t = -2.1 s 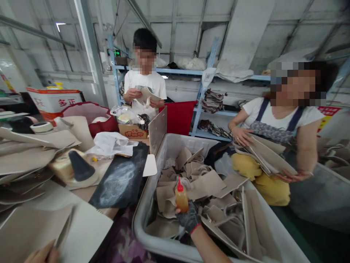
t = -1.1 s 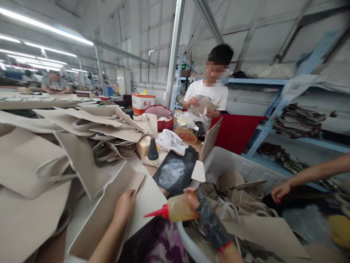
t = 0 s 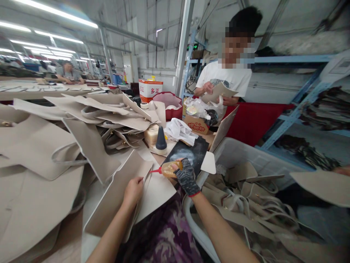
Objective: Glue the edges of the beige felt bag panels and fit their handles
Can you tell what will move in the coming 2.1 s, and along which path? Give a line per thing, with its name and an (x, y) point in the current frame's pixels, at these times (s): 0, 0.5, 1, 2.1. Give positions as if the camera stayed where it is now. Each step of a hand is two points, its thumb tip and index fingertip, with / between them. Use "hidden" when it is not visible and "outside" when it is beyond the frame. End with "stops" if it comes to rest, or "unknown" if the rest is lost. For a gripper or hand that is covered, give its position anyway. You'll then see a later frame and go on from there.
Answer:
amber glue bottle with red nozzle: (170, 169) (170, 165) (170, 168) (168, 196)
right hand: (174, 164)/(176, 162) (172, 160)/(174, 158) (173, 162)/(175, 159) (173, 187)/(174, 183)

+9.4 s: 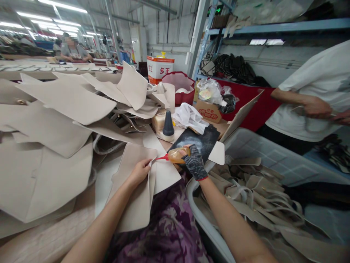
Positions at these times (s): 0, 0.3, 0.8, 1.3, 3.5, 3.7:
amber glue bottle with red nozzle: (177, 156) (178, 156) (177, 161) (181, 174) (170, 153) (170, 155)
left hand: (149, 168)/(155, 160) (149, 168)/(154, 160) (149, 168)/(155, 161) (150, 168)/(154, 161) (151, 194)/(156, 170) (152, 177)/(155, 169)
right hand: (182, 150)/(184, 148) (181, 150)/(183, 148) (182, 154)/(184, 153) (185, 166)/(187, 163) (173, 154)/(166, 153) (175, 154)/(166, 154)

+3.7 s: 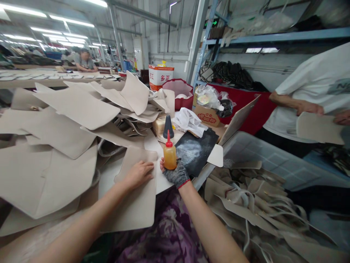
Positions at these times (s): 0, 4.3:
amber glue bottle with red nozzle: (170, 156) (191, 177)
beige felt bag panel: (132, 188) (43, 145)
right hand: (175, 156)/(166, 155) (200, 170)/(193, 170)

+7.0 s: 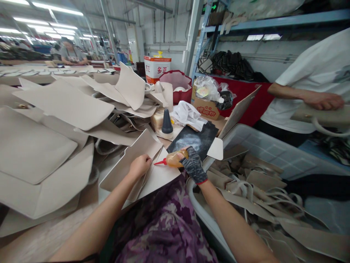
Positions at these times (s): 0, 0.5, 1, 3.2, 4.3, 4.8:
amber glue bottle with red nozzle: (176, 159) (172, 171) (168, 180) hidden (154, 127) (154, 127)
beige felt bag panel: hidden hidden hidden hidden (232, 197) (286, 205)
right hand: (179, 153)/(181, 152) (177, 164)/(179, 161) (174, 172)/(176, 169) unknown

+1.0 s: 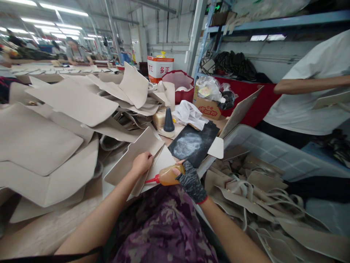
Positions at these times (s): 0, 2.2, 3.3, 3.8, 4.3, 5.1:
amber glue bottle with red nozzle: (170, 175) hidden (157, 125) stops
beige felt bag panel: hidden hidden (232, 194) (284, 202) (273, 225) (275, 234)

